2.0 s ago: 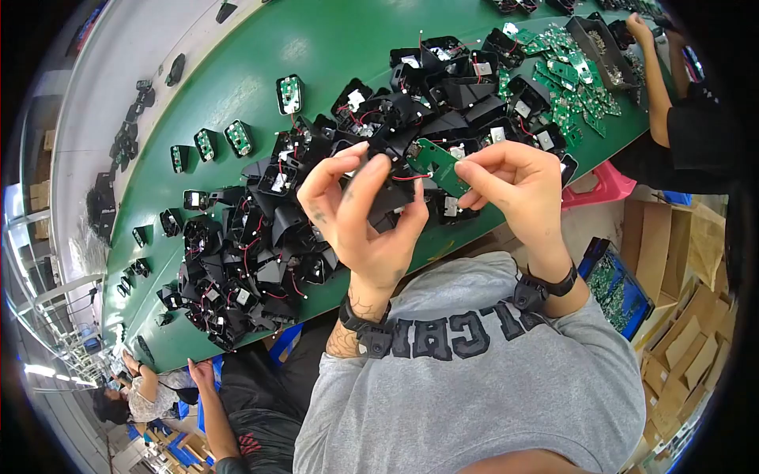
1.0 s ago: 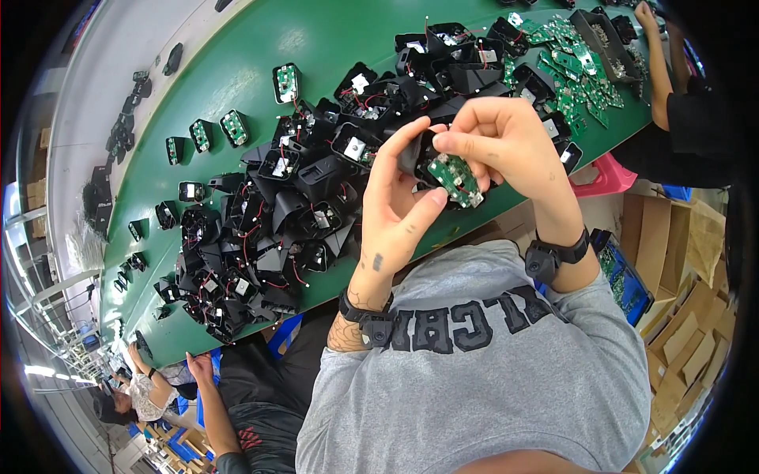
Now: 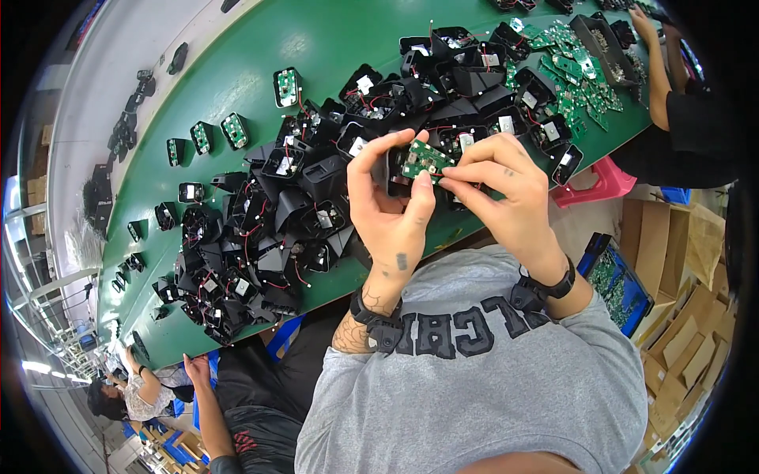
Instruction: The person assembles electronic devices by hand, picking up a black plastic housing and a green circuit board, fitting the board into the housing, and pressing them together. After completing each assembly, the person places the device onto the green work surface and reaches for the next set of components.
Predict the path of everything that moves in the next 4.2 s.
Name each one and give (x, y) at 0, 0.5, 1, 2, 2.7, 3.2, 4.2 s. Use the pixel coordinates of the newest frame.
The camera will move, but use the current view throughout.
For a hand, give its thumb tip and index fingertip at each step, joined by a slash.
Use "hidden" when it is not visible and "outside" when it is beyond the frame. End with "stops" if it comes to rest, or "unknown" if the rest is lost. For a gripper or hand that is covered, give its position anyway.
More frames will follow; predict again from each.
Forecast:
black plastic housing: (406, 169) (404, 177) (397, 193) (424, 216) (409, 217) (399, 196) (422, 188)
green circuit board: (427, 162) (418, 162) (426, 164) (457, 193) (440, 186) (427, 180) (434, 192)
left hand: (428, 176)/(393, 133) (420, 174)/(383, 139) (423, 178)/(401, 155) (445, 204)/(457, 202) (444, 202)/(440, 199) (431, 195)/(386, 165) (446, 214)/(422, 156)
right hand: (455, 186)/(458, 167) (455, 168)/(453, 155) (446, 178)/(457, 155) (464, 193)/(493, 171) (446, 205)/(452, 206) (446, 201)/(447, 180) (457, 208)/(456, 189)

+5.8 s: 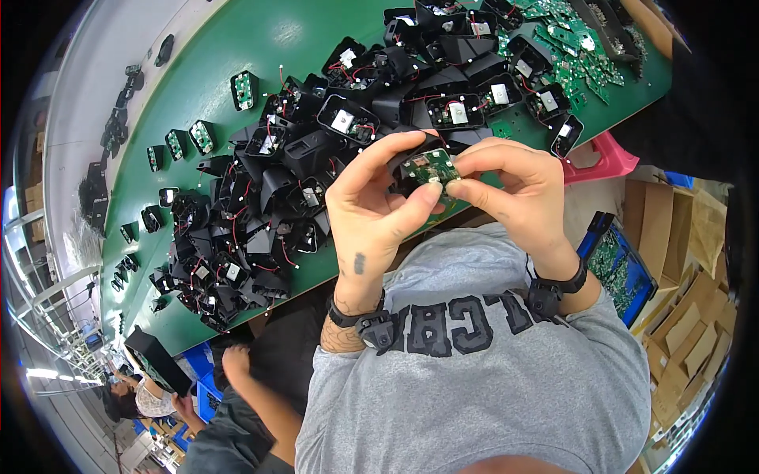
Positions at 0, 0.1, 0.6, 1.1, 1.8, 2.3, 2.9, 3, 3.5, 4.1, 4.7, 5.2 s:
black plastic housing: (417, 166) (416, 162) (422, 166) (421, 171) (412, 202) (415, 203) (423, 207) (421, 207) (423, 201) (432, 212) (419, 169) (427, 160)
green circuit board: (431, 168) (431, 165) (439, 173) (451, 191) (452, 189) (455, 186) (459, 199) (457, 199) (478, 189) (489, 184) (465, 172) (459, 165)
left hand: (439, 191)/(420, 133) (439, 191)/(415, 128) (441, 195)/(416, 134) (449, 207)/(418, 148) (468, 244)/(410, 142) (473, 241)/(405, 141) (481, 272)/(422, 161) (478, 263)/(422, 161) (467, 231)/(469, 204) (464, 226)/(474, 204) (423, 196)/(399, 132) (435, 183)/(398, 117)
right hand: (456, 196)/(456, 172) (455, 189)/(454, 166) (457, 196)/(459, 172) (465, 210)/(468, 188) (465, 205)/(458, 143) (464, 213)/(461, 175) (466, 217)/(457, 198) (468, 215)/(459, 196) (474, 233)/(465, 176) (473, 230)/(466, 188) (469, 174)/(458, 153) (465, 170)/(468, 135)

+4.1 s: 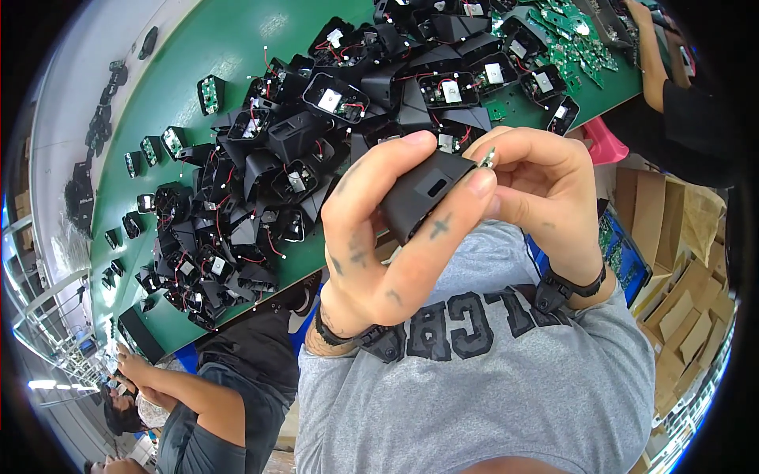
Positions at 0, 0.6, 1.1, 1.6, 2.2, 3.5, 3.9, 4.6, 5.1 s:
black plastic housing: (427, 193) (411, 150) (419, 140) (431, 137) (444, 89) (290, 10) stops
green circuit board: (487, 162) (460, 152) (453, 144) (438, 140) (445, 86) (290, 10) stops
black plastic housing: hidden hidden hidden hidden hidden (108, 265) (52, 210) (405, 104) (405, 128)
green circuit board: hidden hidden hidden hidden hidden hidden (553, 19) (573, 55) (473, 178)
left hand: (466, 203)/(482, 174) (418, 174)/(392, 105) (431, 160)/(390, 89) (438, 184)/(405, 95) (404, 150)/(379, 83) (114, 248)/(111, 248) (48, 227)/(49, 203) (414, 118)/(367, 63) (442, 144)/(388, 81)
right hand: (478, 206)/(469, 160) (470, 147)/(456, 127) (465, 144)/(466, 108) (451, 147)/(468, 123) (420, 114)/(401, 61) unknown

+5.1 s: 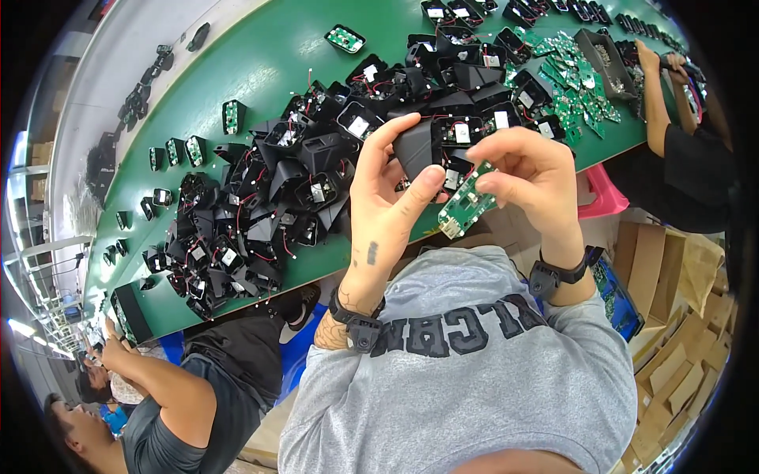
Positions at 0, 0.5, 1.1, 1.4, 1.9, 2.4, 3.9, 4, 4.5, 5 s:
black plastic housing: (419, 154) (426, 167) (409, 160) (391, 154) (373, 153) (359, 169) (396, 186) (391, 172) (387, 163) (412, 174)
green circuit board: (468, 200) (449, 177) (431, 165) (419, 151) (405, 141) (390, 144) (428, 158) (421, 156) (427, 173) (416, 175)
left hand: (446, 170)/(411, 116) (457, 198)/(426, 122) (431, 188)/(395, 128) (425, 179)/(376, 128) (414, 167)/(360, 143) (404, 162)/(347, 140) (426, 182)/(389, 157) (425, 178)/(379, 138) (408, 179)/(395, 131) (433, 199)/(412, 131)
right hand: (478, 186)/(477, 158) (454, 164)/(450, 139) (449, 188)/(442, 162) (443, 184)/(438, 157) (439, 156)/(442, 137) (412, 170)/(413, 153) (423, 172)/(425, 162) (425, 168)/(429, 154) (436, 170)/(436, 164) (430, 182)/(444, 164)

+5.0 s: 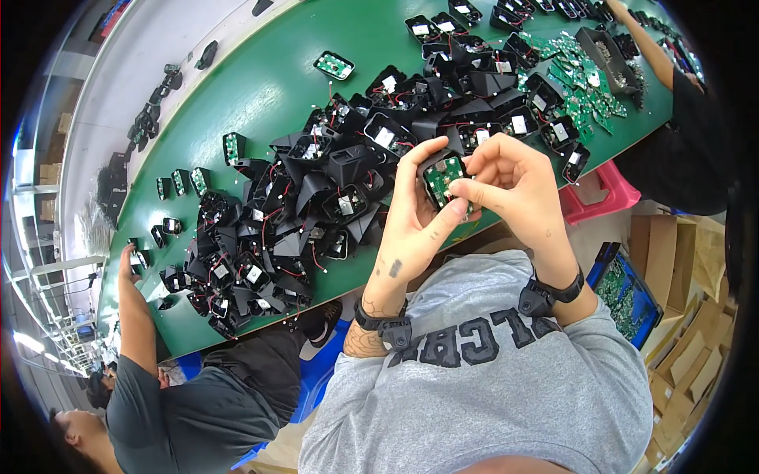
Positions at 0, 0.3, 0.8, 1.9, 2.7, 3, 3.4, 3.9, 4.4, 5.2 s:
black plastic housing: (444, 181) (448, 190) (453, 192) (470, 191) (475, 204) (475, 204) (426, 134) (262, 106) (256, 110) (256, 110)
green circuit board: (447, 182) (448, 189) (453, 192) (470, 191) (475, 203) (475, 203) (426, 132) (262, 105) (256, 109) (256, 109)
left hand: (467, 205)/(440, 139) (474, 213)/(440, 139) (471, 212)/(442, 134) (458, 208)/(448, 150) (454, 217)/(451, 173) (452, 210)/(448, 165) (415, 150)/(410, 110) (283, 101)/(274, 88) (163, 210)/(164, 214) (145, 206)/(152, 202)
right hand: (461, 188)/(473, 170) (458, 188)/(445, 146) (457, 188)/(447, 153) (468, 187)/(462, 154) (466, 198)/(457, 171) (465, 199)/(459, 169) (525, 151)/(521, 122) (619, 106)/(616, 99) (609, 101)/(616, 96) (578, 78)/(581, 64)

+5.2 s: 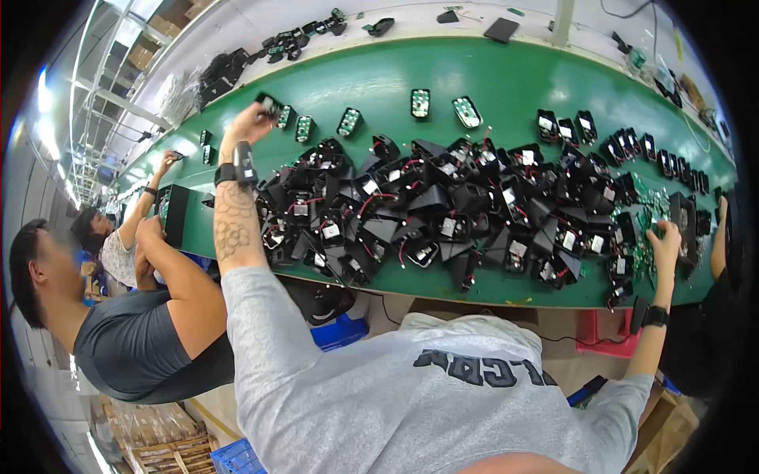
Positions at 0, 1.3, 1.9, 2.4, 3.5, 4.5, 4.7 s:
black plastic housing: (268, 107) (555, 249) (556, 250) (554, 249) (545, 262) (540, 264) (543, 268)
green circuit board: (656, 230) (567, 285) (576, 283) (561, 258) stops
left hand: (264, 107)/(271, 109) (561, 261)/(554, 203) (560, 263)/(560, 207) (556, 266)/(556, 221) (549, 266)/(554, 239) (550, 266)/(556, 242) (551, 270)/(561, 250)
right hand: (654, 234)/(662, 224) (568, 281)/(561, 253) (578, 276)/(569, 252) (571, 276)/(576, 260) (568, 279)/(576, 266) (554, 284)/(560, 272) (555, 281)/(562, 270)

